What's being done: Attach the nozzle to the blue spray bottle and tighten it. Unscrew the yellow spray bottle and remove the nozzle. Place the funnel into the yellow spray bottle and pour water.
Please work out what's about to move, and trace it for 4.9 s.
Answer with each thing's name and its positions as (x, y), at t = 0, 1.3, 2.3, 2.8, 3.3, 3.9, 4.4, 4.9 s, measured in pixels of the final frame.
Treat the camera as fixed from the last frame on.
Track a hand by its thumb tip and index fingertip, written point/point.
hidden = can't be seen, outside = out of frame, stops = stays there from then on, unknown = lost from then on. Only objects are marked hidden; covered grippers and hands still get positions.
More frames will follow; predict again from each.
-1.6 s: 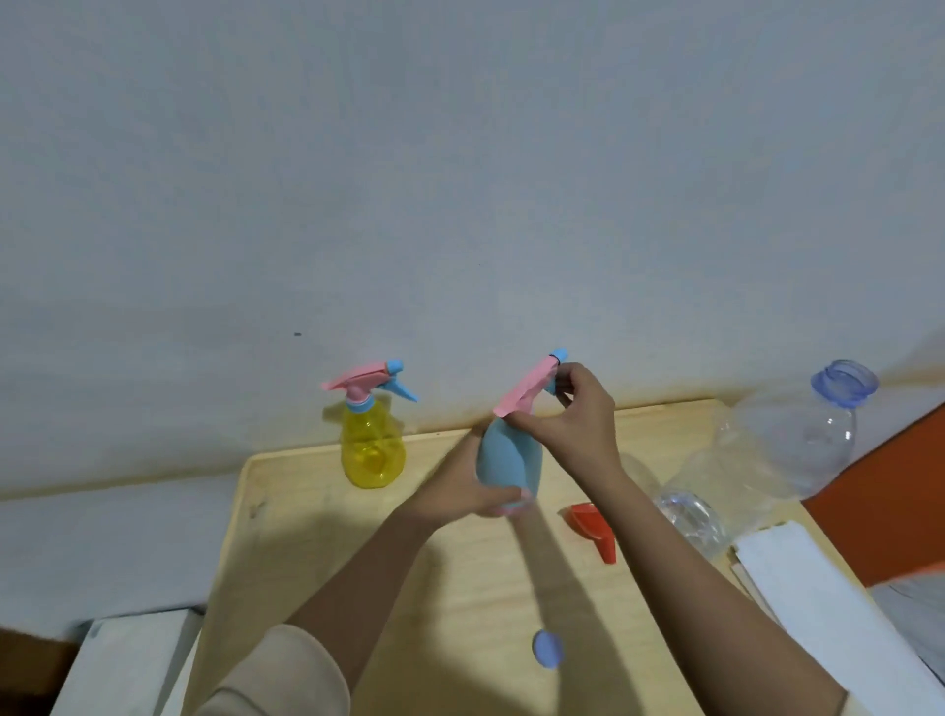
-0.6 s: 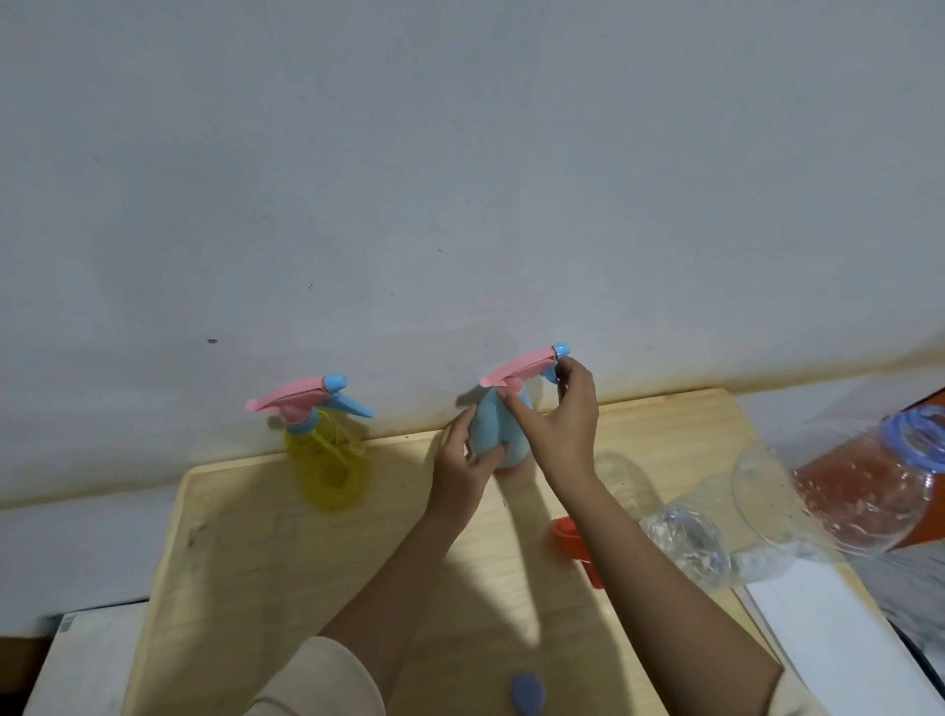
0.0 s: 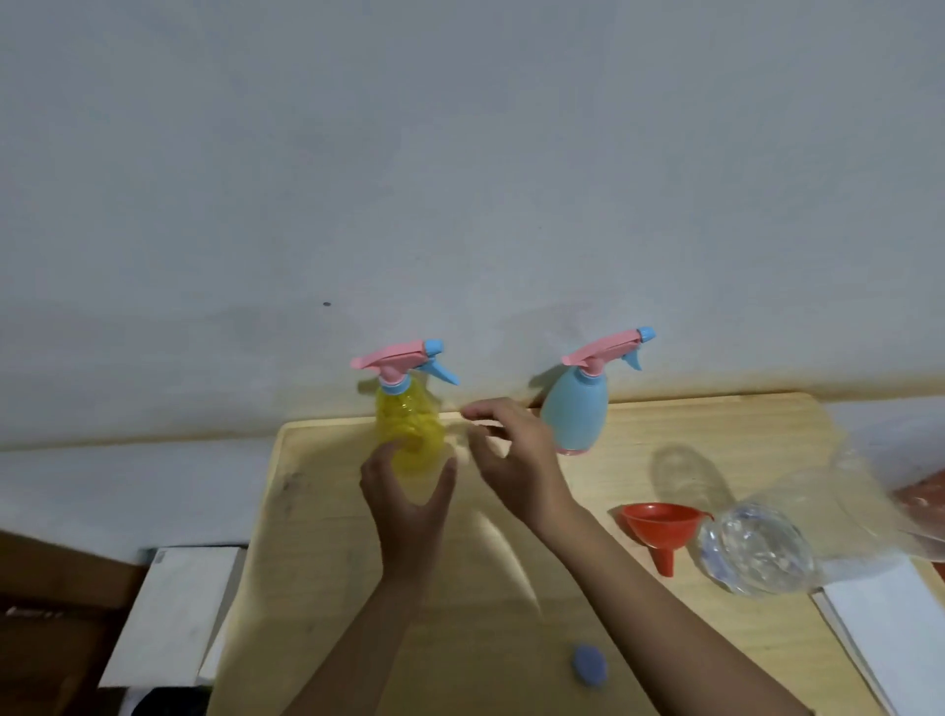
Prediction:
yellow translucent bottle: (409, 430) (479, 447) (458, 469) (469, 487) (504, 540) stops
pink and blue spray nozzle with tube: (399, 359) (479, 313) (576, 313) (652, 312) (604, 482) (570, 513) stops
left hand: (451, 461)/(405, 438) (499, 464)/(452, 374) (476, 503)/(444, 414) (494, 513)/(452, 430) (531, 577)/(495, 491) (532, 577)/(487, 489) stops
right hand: (474, 429)/(464, 413) (474, 370)/(491, 347) (533, 342)/(522, 336) (610, 344)/(598, 344) (591, 515)/(585, 503) (569, 543)/(575, 551) (635, 544)/(657, 514) (626, 509)/(707, 496)

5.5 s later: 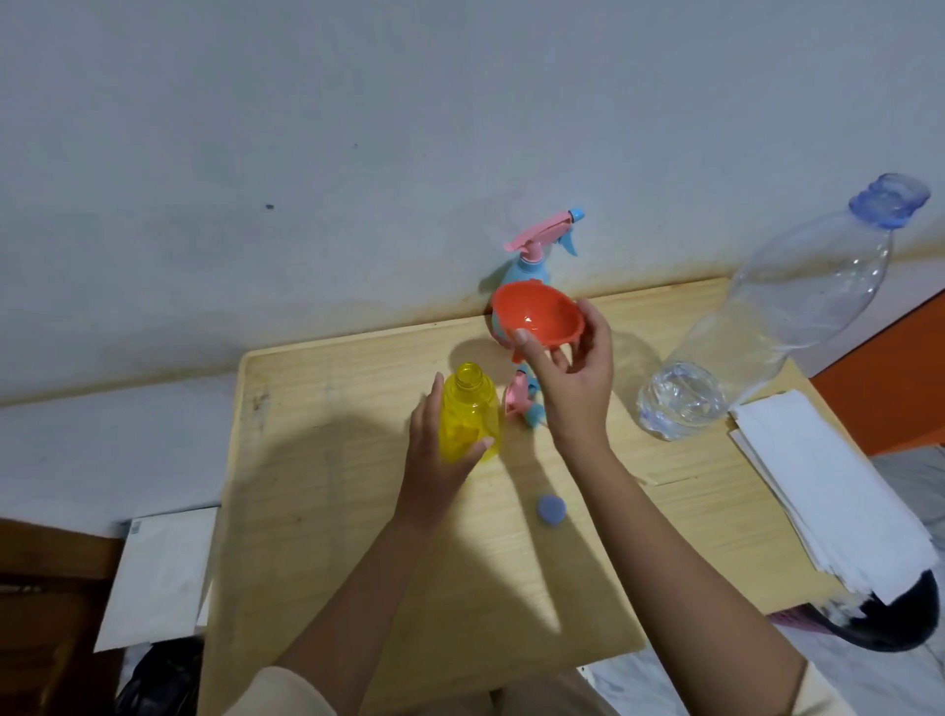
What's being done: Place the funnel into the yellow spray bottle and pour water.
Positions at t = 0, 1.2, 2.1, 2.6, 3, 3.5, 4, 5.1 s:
red funnel: (536, 317) (471, 358) stops
large clear plastic water bottle: (778, 307) (778, 307) (749, 318) (708, 352) (725, 355) (747, 349) (760, 342) (747, 393)
left hand: (491, 439)/(441, 375) (485, 451)/(439, 419) (815, 302)/(768, 206) (651, 329)/(582, 306) (617, 351)/(530, 347) (627, 349)/(537, 353) (628, 354)/(542, 357) (639, 355)/(543, 346)
right hand: (521, 340)/(573, 303) (492, 421)/(528, 333) (678, 381)/(739, 314) (705, 396)/(702, 294) (747, 379)/(703, 289) (775, 366)/(721, 279) (794, 361)/(733, 273) (761, 415)/(728, 315)

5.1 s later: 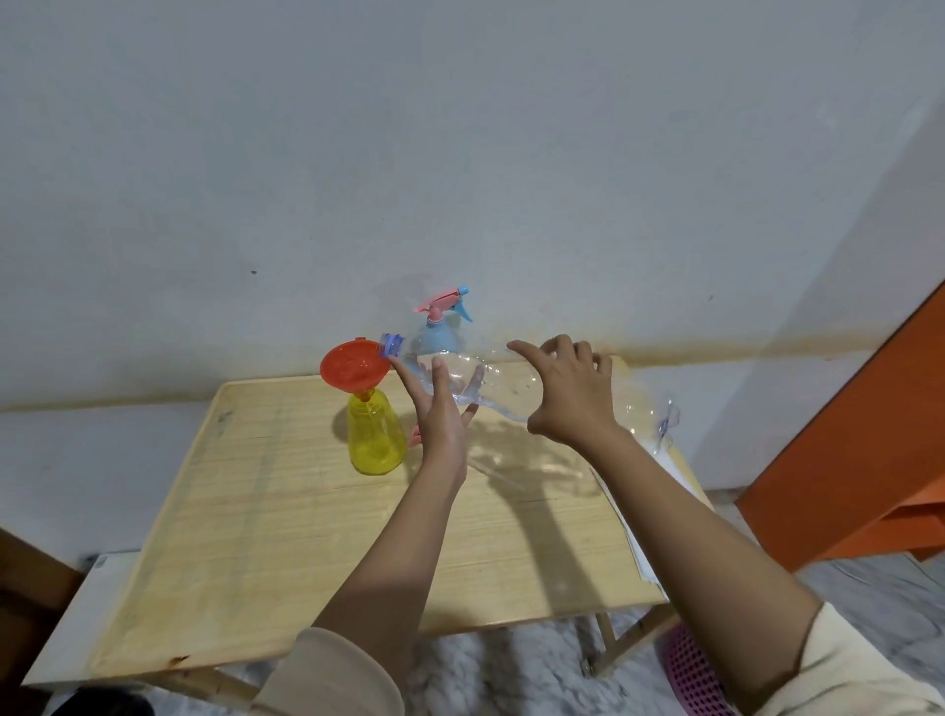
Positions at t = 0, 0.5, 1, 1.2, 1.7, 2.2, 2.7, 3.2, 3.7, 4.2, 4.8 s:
large clear plastic water bottle: (524, 393) (548, 376) (595, 343) (590, 350) (586, 349) stops
left hand: (437, 355)/(389, 353) (535, 328)/(493, 284) (616, 335)/(583, 273) (612, 342)/(582, 283) (601, 340)/(571, 283) (578, 361)/(557, 329) (359, 443)/(347, 433) (373, 421)/(360, 398) (374, 420)/(361, 403) (375, 419)/(356, 397) (374, 420)/(354, 399)
right hand: (540, 412)/(513, 342) (536, 433)/(570, 348) (551, 393)/(601, 343) (551, 402)/(602, 351) (560, 395)/(590, 353) (580, 402)/(591, 384) (382, 400)/(408, 357) (328, 391)/(377, 338) (331, 387)/(376, 339) (334, 378)/(378, 331) (334, 376)/(377, 328)

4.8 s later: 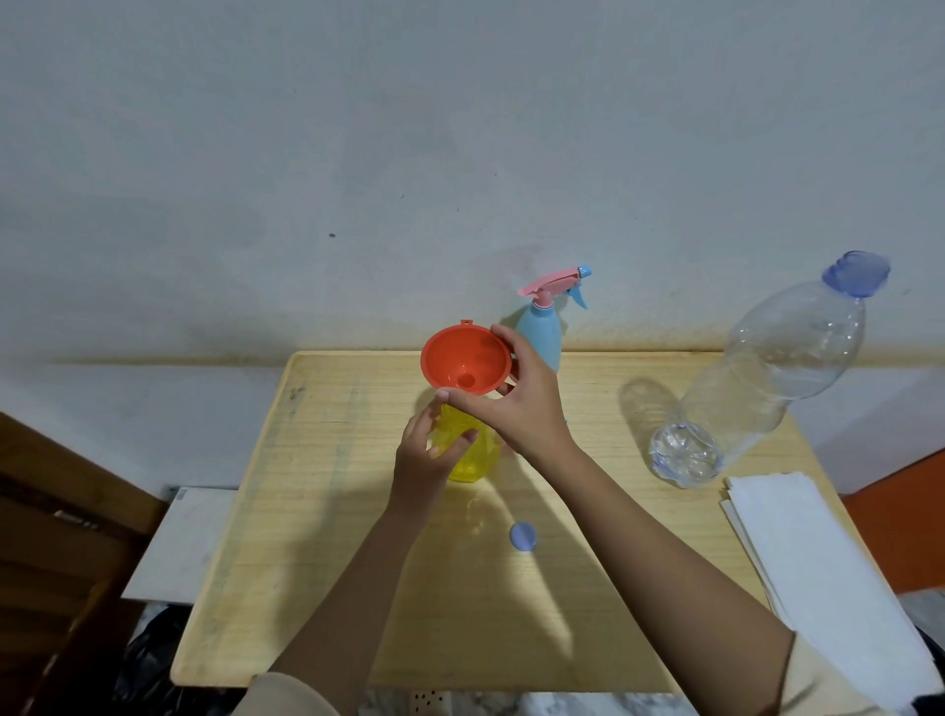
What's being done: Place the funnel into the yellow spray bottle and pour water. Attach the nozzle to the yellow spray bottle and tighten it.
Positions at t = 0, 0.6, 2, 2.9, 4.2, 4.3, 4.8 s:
pink and blue spray nozzle with tube: (543, 429) (543, 429) (543, 429) (543, 429) (557, 224) (535, 241) (475, 351)
red funnel: (467, 360) (466, 361) (593, 376) (597, 432) (593, 451) stops
left hand: (470, 430)/(445, 398) (475, 431)/(449, 399) (475, 430)/(451, 391) (470, 430)/(448, 393) (473, 434)/(454, 392) (473, 434)/(453, 391) (504, 455)/(445, 400)
right hand: (439, 392)/(488, 326) (439, 392)/(488, 326) (569, 388)/(617, 352) (561, 426)/(598, 388) (524, 259)/(539, 243) (503, 283)/(518, 270) (466, 393)/(463, 368)

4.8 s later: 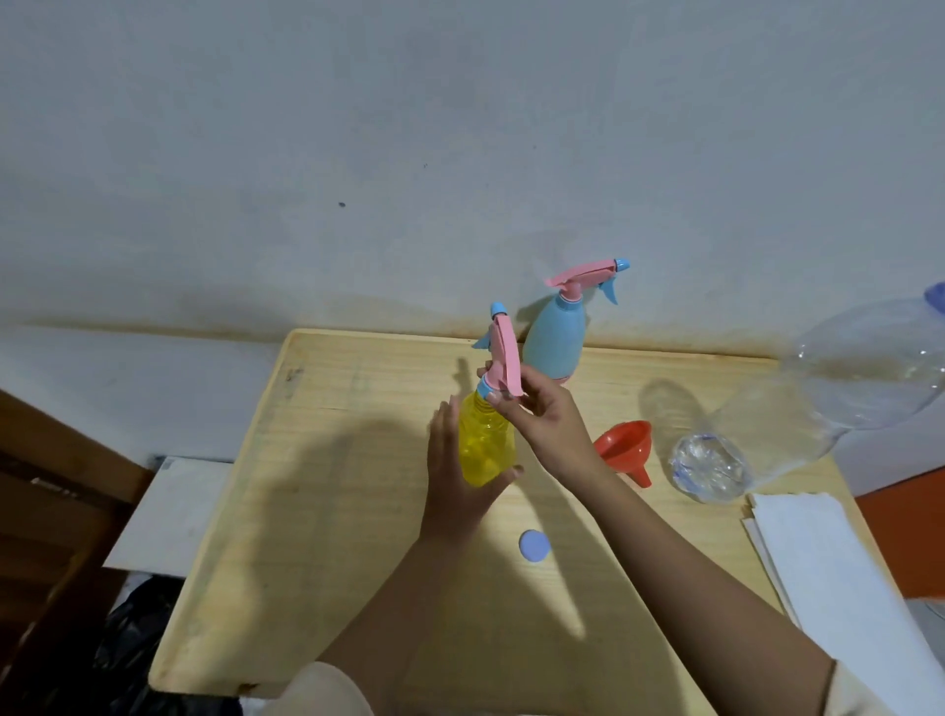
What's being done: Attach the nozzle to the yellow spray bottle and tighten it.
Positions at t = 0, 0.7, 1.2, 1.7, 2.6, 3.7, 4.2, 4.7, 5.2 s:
yellow translucent bottle: (484, 440) (511, 438) (574, 421) (603, 427) (597, 419) (649, 437) (648, 510) (527, 624) outside
pink and blue spray nozzle with tube: (502, 351) (530, 322) (617, 280) (653, 301) (692, 276) (783, 271) (764, 360) (628, 460) (462, 576)
left hand: (520, 463)/(458, 397) (536, 468)/(496, 378) (605, 456)/(551, 348) (640, 454)/(589, 338) (636, 459)/(575, 337) (670, 533)/(632, 359) (675, 589)/(615, 450) outside/(491, 560) outside/(359, 660)
right hand: (486, 395)/(483, 367) (525, 366)/(511, 343) (616, 326)/(589, 319) (653, 334)/(660, 289) (643, 314)/(623, 310) (716, 283)/(695, 296) (695, 366)/(684, 374) (568, 432)/(585, 445) (436, 559)/(426, 570)

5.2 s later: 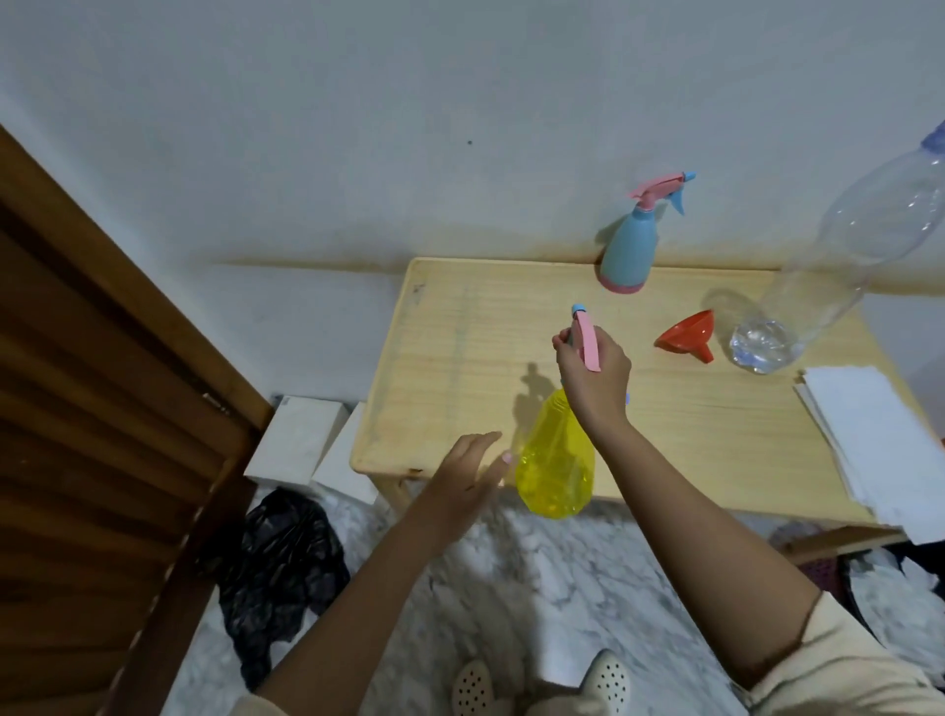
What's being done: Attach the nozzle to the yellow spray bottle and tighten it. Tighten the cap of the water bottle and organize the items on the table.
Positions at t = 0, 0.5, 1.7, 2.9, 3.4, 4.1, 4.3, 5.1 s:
yellow translucent bottle: (557, 458) (542, 521) (533, 535) (558, 321) (571, 236) (555, 215) (552, 222) (566, 214)
pink and blue spray nozzle with tube: (586, 340) (531, 400) (531, 407) (580, 211) (588, 164) (580, 162) (577, 167) (586, 163)
left hand: (507, 453)/(504, 429) (490, 523)/(474, 512) (474, 522)/(458, 508) (595, 347)/(547, 305) (577, 277)/(576, 245) (568, 247)/(549, 238) (560, 267)/(544, 242) (729, 224)/(738, 200)
right hand: (564, 343)/(558, 348) (521, 415)/(520, 422) (523, 417)/(515, 425) (558, 240)/(577, 223) (562, 203)/(603, 177) (558, 179)/(601, 180) (556, 187)/(601, 182) (673, 311)/(683, 303)

